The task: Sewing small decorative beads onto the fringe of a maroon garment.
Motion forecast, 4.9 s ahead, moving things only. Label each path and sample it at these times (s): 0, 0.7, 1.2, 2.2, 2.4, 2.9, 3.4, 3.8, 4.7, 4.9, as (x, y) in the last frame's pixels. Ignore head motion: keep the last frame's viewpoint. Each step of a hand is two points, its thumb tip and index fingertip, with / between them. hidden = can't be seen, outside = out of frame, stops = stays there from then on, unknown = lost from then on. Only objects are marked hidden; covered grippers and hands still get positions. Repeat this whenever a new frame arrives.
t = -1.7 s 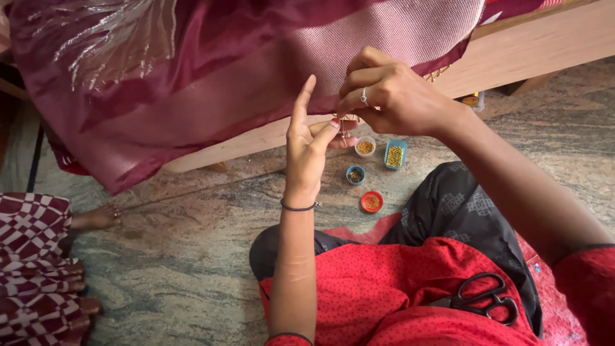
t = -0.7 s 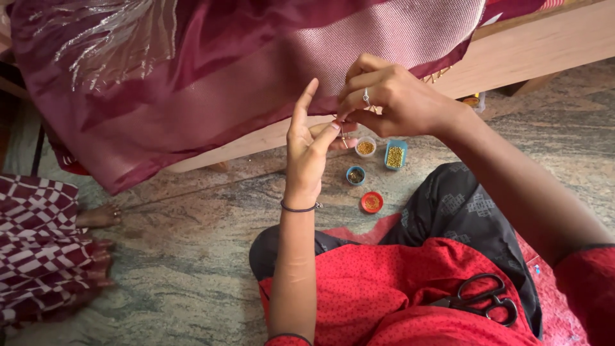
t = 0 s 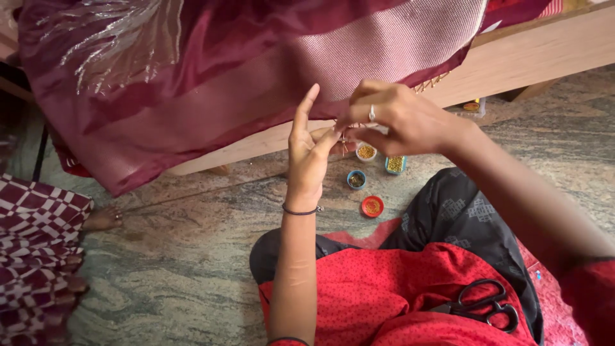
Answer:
maroon saree with beaded fringe: (223, 81) (230, 71) (236, 73) (232, 68) (233, 65) (240, 62) (244, 58) (248, 57) (228, 65) (232, 66)
sewing needle with thread: (338, 131) (351, 186) (360, 205) (378, 206) (371, 207) (357, 208) (361, 207) (362, 205) hidden hidden
left hand: (337, 125)/(313, 84) (333, 127)/(307, 96) (328, 119)/(315, 106) (330, 122)/(317, 121) (331, 121)/(332, 122) (342, 123)/(348, 127) (355, 132)/(356, 128) (351, 131)/(356, 129) (337, 119)/(337, 118) (333, 123)/(332, 122)
right hand: (352, 141)/(344, 133) (381, 219)/(358, 205) (370, 206)/(369, 202) (381, 197)/(385, 200) (374, 198)/(375, 200) (362, 204)/(365, 205) (367, 201)/(369, 201) (367, 199)/(369, 200) (475, 75)/(442, 86) (499, 67)/(491, 68)

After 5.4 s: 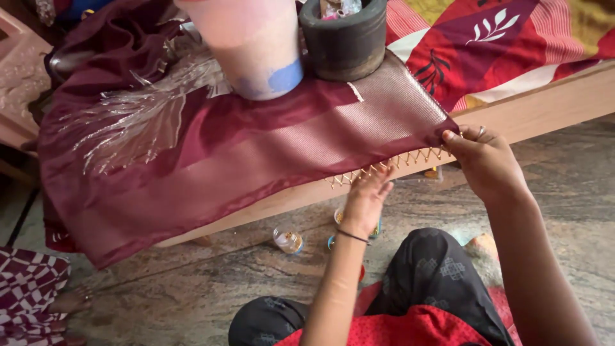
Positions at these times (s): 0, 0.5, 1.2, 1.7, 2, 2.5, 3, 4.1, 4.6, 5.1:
sewing needle with thread: hidden hidden hidden hidden hidden (329, 229) (353, 223) (365, 201) (340, 212) (322, 209)
left hand: (380, 173)/(381, 171) (394, 167)/(396, 166) (353, 167)/(373, 151) (273, 214)/(287, 184) (309, 251)/(313, 237) (296, 200)/(290, 190) (319, 247)/(327, 247) (329, 233)/(331, 236) (324, 207)/(330, 205) (311, 212)/(319, 205)
right hand: (447, 132)/(436, 135) (447, 127)/(441, 125) (465, 114)/(450, 113) (484, 110)/(474, 108) (407, 175)/(401, 175) (337, 234)/(334, 232) (358, 228)/(355, 223) (375, 204)/(373, 200) (347, 214)/(346, 210) (331, 218)/(338, 215)

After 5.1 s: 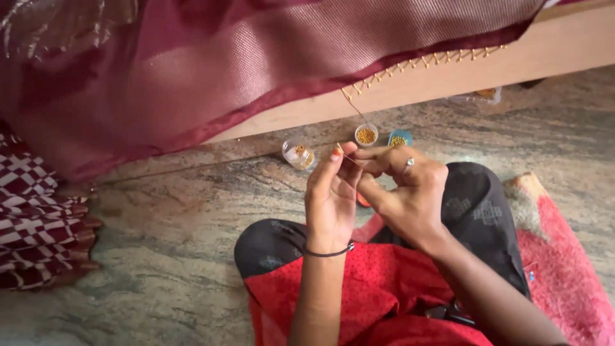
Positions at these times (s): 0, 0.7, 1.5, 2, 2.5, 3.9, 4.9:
sewing needle with thread: (351, 160) (350, 158) (379, 262) hidden hidden (336, 152) (335, 155)
left hand: (334, 158)/(345, 149) (345, 159)/(345, 147) (346, 123)/(348, 116) (407, 150)/(408, 153) (400, 159)/(400, 164) (323, 153)/(335, 142) (320, 156)/(329, 148)
right hand: (362, 173)/(372, 171) (358, 165)/(354, 148) (415, 285)/(405, 280) (397, 262)/(387, 258) (384, 227)/(386, 221) (349, 167)/(348, 154) (346, 165)/(342, 152)

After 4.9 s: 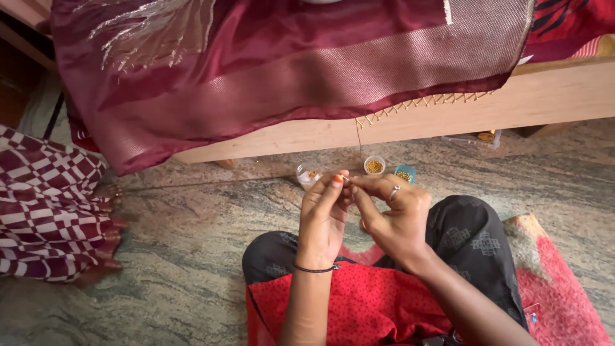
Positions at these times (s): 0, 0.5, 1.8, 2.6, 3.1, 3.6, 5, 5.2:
sewing needle with thread: (349, 180) (356, 169) (385, 243) (395, 203) (391, 189) (366, 188) (357, 192) (355, 192)
left hand: (334, 181)/(343, 174) (352, 174)/(351, 167) (357, 155)/(362, 143) (367, 220)/(368, 221) (375, 212)/(371, 211) (356, 187)/(366, 186) (347, 191)/(358, 186) (345, 192)/(354, 187)
right hand: (358, 189)/(355, 178) (363, 174)/(361, 168) (390, 249)/(393, 246) (412, 209)/(410, 206) (417, 193)/(414, 190) (377, 195)/(378, 188) (368, 202)/(366, 194) (365, 202)/(364, 194)

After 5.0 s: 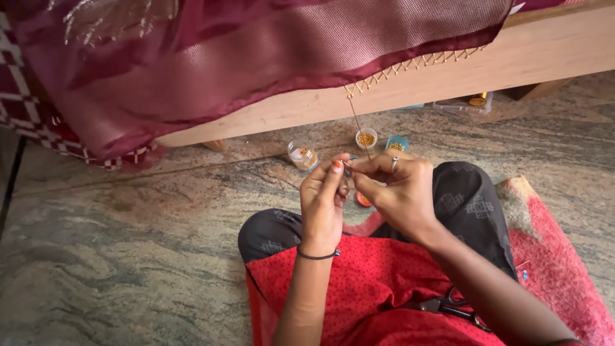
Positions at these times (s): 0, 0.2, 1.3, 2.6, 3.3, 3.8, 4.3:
sewing needle with thread: (346, 165) (343, 165) (340, 166) (348, 159) (345, 153) (340, 160) (340, 159)
left hand: (336, 165)/(347, 159) (334, 167)/(343, 161) (331, 166)/(341, 160) (346, 167)/(344, 160) (344, 160)/(342, 158) (336, 167)/(333, 163) (338, 166)/(336, 162)
right hand: (358, 175)/(356, 166) (355, 175)/(353, 167) (354, 175)/(352, 167) (458, 13)/outside outside outside outside

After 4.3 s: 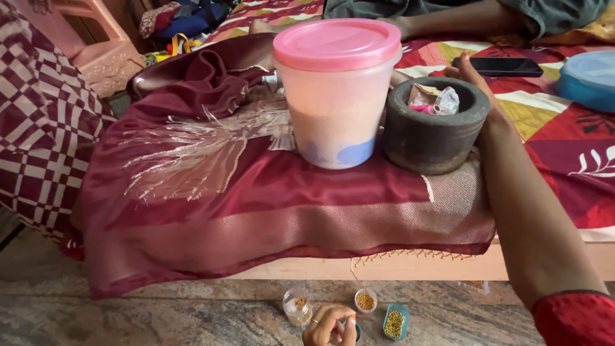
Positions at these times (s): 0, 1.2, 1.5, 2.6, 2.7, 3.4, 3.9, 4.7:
sewing needle with thread: (354, 311) (353, 306) (352, 300) (365, 336) outside outside outside outside
left hand: (350, 318)/(350, 314) (349, 310)/(349, 307) (348, 304)/(347, 300) (354, 296)/(350, 291) (351, 289)/(350, 286) (349, 283)/(348, 273) (366, 282)/(372, 284) (367, 283)/(372, 285)
right hand: (469, 52)/(443, 70) (515, 92)/(519, 95) (453, 223)/(452, 216) (378, 327)/(377, 328) outside outside outside (377, 345)/(375, 343)

